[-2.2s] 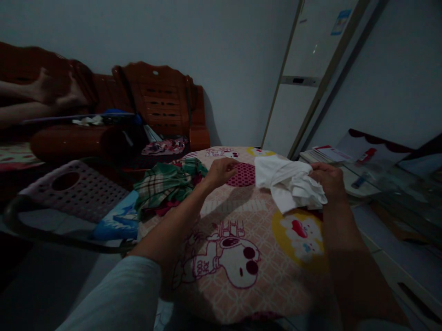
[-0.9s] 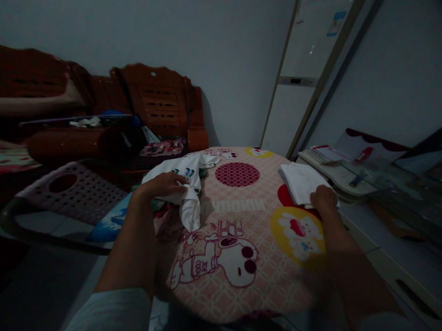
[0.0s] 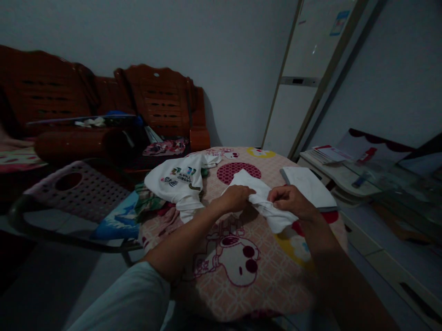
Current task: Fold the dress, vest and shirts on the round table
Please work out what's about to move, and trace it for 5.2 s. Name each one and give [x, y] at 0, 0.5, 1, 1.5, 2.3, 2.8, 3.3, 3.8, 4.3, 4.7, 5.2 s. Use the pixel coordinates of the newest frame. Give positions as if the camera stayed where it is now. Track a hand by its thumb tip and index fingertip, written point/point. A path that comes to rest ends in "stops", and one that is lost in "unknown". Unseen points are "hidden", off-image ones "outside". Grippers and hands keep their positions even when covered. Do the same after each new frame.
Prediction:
plain white shirt: [261, 198] [212, 144] [195, 169] [192, 167] [182, 166] stops
white shirt with black lettering: [309, 186] [309, 186] [309, 186] [309, 186] [309, 186] [306, 185] [301, 179] [236, 199] [247, 194] [196, 140] [178, 165]
left hand: [249, 204]/[256, 193] [186, 119]/[184, 110] [184, 172]/[185, 172] [209, 179]/[210, 175] [203, 169]/[199, 163] [214, 185]/[212, 183] [215, 184]/[214, 181] [221, 185]/[225, 178] [225, 171]/[217, 180] [136, 100]/[165, 116] [188, 164]/[187, 150]
right hand: [272, 205]/[271, 204] [285, 192]/[286, 196] [280, 194]/[281, 198] [278, 197]/[279, 201] [312, 201]/[313, 200] [312, 200]/[312, 200] [297, 189]/[295, 188] [259, 207]/[259, 208] [281, 191]/[282, 192] [278, 193]/[276, 193] [286, 192]/[285, 194]

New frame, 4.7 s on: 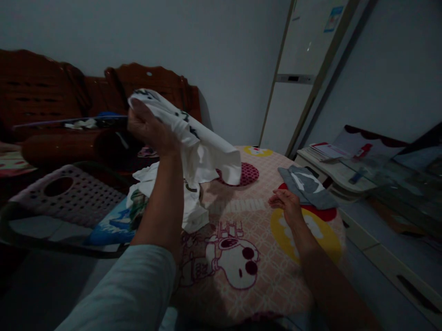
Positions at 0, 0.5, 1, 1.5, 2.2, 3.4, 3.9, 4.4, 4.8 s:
white shirt with black lettering: [190, 140] [171, 167] stops
gray T-shirt with white sleeves: [307, 185] [307, 185] [306, 185] [281, 176] [250, 201] [243, 191] [245, 198] [246, 204] [248, 192]
left hand: [126, 99]/[158, 115] [184, 165]/[182, 151] [200, 169]/[204, 163] [233, 188]/[237, 173] [221, 186]/[223, 179] [199, 167]/[201, 169] [216, 184]/[212, 180] [242, 191]/[242, 195] [218, 172]/[217, 178]
right hand: [277, 191]/[274, 192] [285, 190]/[284, 192] [310, 202]/[309, 198] [297, 182]/[295, 180] [265, 204]/[266, 205] [288, 191]/[291, 188] [267, 204]/[267, 203] unknown

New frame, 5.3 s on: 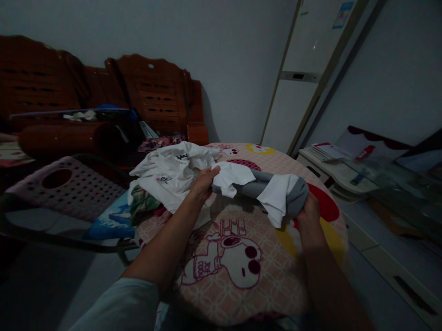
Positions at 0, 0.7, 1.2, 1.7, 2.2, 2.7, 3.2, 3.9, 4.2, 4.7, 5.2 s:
gray T-shirt with white sleeves: [258, 188] [260, 183] [258, 200] [255, 193] [255, 197] [254, 202] [254, 183] [256, 182] [256, 182] [256, 181] [262, 184]
left hand: [222, 167]/[223, 170] [221, 168]/[221, 174] [232, 184]/[229, 173] [209, 178]/[213, 174] [229, 189]/[221, 190] [219, 174]/[218, 178] unknown
right hand: [298, 187]/[297, 185] [300, 187]/[299, 186] [284, 189]/[284, 185] [299, 191]/[298, 193] [283, 198]/[285, 192] [300, 189]/[299, 184] [293, 189]/[299, 179] [278, 195]/[274, 190] [293, 191]/[293, 186] [295, 190]/[297, 186] [308, 192]/[309, 186]

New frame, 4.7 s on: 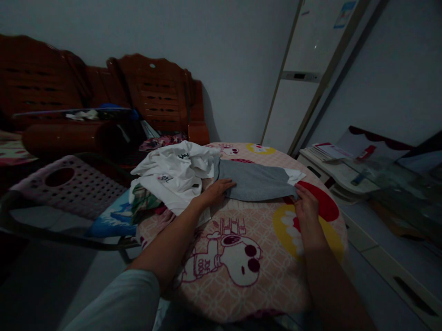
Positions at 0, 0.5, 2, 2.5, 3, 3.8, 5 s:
gray T-shirt with white sleeves: [256, 181] [262, 183] [261, 206] [259, 208] [260, 211] stops
left hand: [220, 195]/[235, 184] [225, 183]/[230, 183] [216, 189]/[218, 179] [217, 180]/[218, 173] [226, 171]/[224, 167] [237, 176]/[233, 178] [234, 152]/[232, 155]
right hand: [295, 190]/[297, 186] [308, 192]/[309, 186] [310, 209]/[306, 208] [254, 192]/[253, 183] [249, 198]/[248, 188] [261, 186]/[257, 182] [261, 189]/[257, 185]

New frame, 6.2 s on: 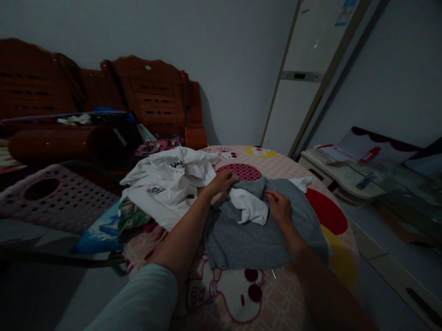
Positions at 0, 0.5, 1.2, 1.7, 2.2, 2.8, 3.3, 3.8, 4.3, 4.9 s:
right hand: [268, 195]/[264, 192] [275, 195]/[270, 192] [277, 196]/[274, 190] [274, 191]/[274, 186] [268, 196]/[264, 186] [267, 194]/[266, 191] [306, 194]/[307, 188] [300, 189]/[299, 195] [321, 195]/[319, 191] [292, 191]/[291, 196]

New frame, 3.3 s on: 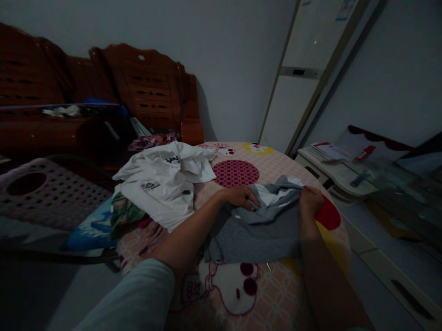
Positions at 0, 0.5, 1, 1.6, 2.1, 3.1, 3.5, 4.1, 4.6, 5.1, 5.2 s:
gray T-shirt with white sleeves: [262, 223] [262, 223] [265, 222] [262, 224] [266, 222] [265, 221] [263, 207] stops
left hand: [252, 211]/[261, 209] [251, 211]/[260, 210] [251, 210]/[260, 208] [250, 210]/[259, 209] [251, 207]/[259, 205] [238, 194]/[242, 190] [217, 161]/[213, 154] [230, 182]/[225, 172] [214, 180]/[215, 175] [227, 164]/[224, 157] [221, 164]/[221, 155]
right hand: [302, 191]/[303, 185] [296, 186]/[295, 192] [317, 192]/[315, 188] [288, 188]/[287, 193] [331, 190]/[328, 189] [306, 186]/[306, 185] [290, 181]/[293, 169] [296, 196]/[300, 198] stops

